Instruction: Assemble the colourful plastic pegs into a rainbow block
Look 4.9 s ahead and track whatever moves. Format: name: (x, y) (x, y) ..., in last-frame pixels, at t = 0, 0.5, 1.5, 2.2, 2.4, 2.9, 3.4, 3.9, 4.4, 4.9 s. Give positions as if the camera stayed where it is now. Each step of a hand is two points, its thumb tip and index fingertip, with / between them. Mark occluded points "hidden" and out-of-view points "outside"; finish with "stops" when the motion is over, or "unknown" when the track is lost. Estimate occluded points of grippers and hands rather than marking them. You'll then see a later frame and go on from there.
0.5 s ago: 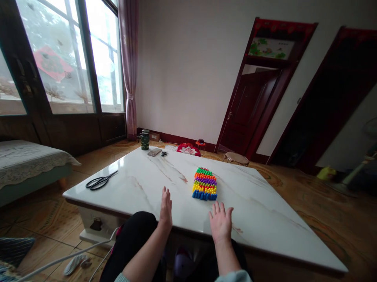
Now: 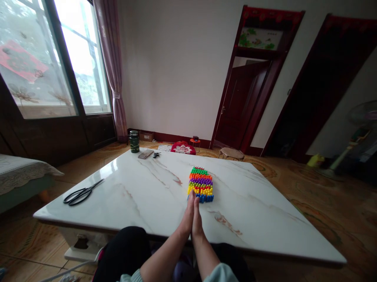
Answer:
bunch of colourful plastic pegs: (201, 184) (201, 184) (188, 186) (172, 189) (172, 191) (163, 179) (161, 180) (161, 179) (161, 180) (164, 180)
left hand: (195, 208)/(194, 192) (181, 188)/(177, 182) (186, 171)/(186, 168) (164, 166)/(164, 165) (156, 168)/(156, 168) (164, 196)/(160, 186) (160, 194)/(156, 183) (159, 195)/(155, 183) (148, 188)/(141, 183) (161, 172)/(159, 170)
right hand: (197, 202)/(190, 191) (222, 189)/(225, 189) (189, 171)/(190, 168) (188, 170)/(186, 168) (197, 214)/(203, 191) (160, 201)/(168, 183) (201, 161)/(202, 162) (177, 168)/(179, 167) (176, 182)/(182, 177) (173, 175)/(178, 170)

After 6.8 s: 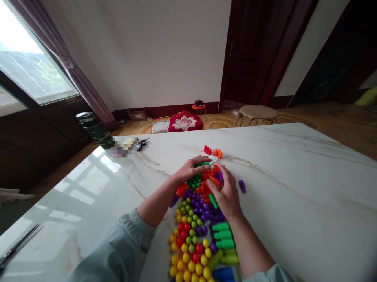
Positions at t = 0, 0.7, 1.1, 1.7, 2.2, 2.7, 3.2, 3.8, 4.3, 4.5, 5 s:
bunch of colourful plastic pegs: (197, 215) (202, 239) (194, 217) (193, 197) (196, 206) (189, 216) (195, 220) (185, 241) (181, 221) (182, 214) (183, 226)
left hand: (210, 169)/(213, 161) outside/(179, 229) (191, 230)/(191, 211) (172, 187)/(171, 172) (189, 201)/(179, 176) (179, 194)/(174, 173) (184, 209)/(178, 186) outside/(183, 273) (161, 216)/(142, 196) (171, 204)/(154, 178) (181, 207)/(176, 177)
right hand: (210, 179)/(219, 164) (230, 260)/(236, 221) (200, 229)/(206, 201) (212, 150)/(214, 145) (183, 172)/(187, 161) (177, 182)/(177, 171) (227, 189)/(227, 178) (266, 280)/(271, 236) (207, 230)/(213, 204) (216, 175)/(222, 165) (185, 208)/(189, 178)

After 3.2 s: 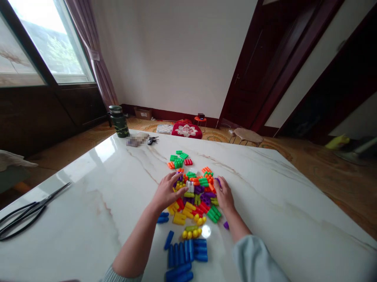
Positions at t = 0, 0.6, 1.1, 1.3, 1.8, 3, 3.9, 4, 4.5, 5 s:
bunch of colourful plastic pegs: (191, 200) (185, 208) (182, 197) (182, 195) (183, 200) stops
left hand: (187, 188)/(183, 174) (185, 266)/(182, 224) (168, 192)/(155, 177) (177, 186)/(166, 167) (182, 189)/(183, 168) (181, 163)/(176, 154) (191, 158)/(186, 161) (195, 157)/(188, 164) (191, 197)/(190, 175) (176, 205)/(169, 182)
right hand: (217, 182)/(217, 178) (231, 234)/(239, 216) (200, 202)/(206, 189) (211, 171)/(215, 167) (187, 189)/(192, 170) (200, 176)/(197, 177) (200, 175)/(197, 178) stops

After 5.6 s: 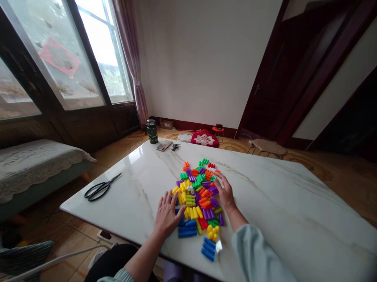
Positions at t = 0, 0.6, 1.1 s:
left hand: (184, 205)/(178, 191) (186, 208)/(181, 193) (191, 220)/(187, 197)
right hand: (217, 179)/(216, 174) (199, 227)/(215, 210) (196, 219)/(209, 203)

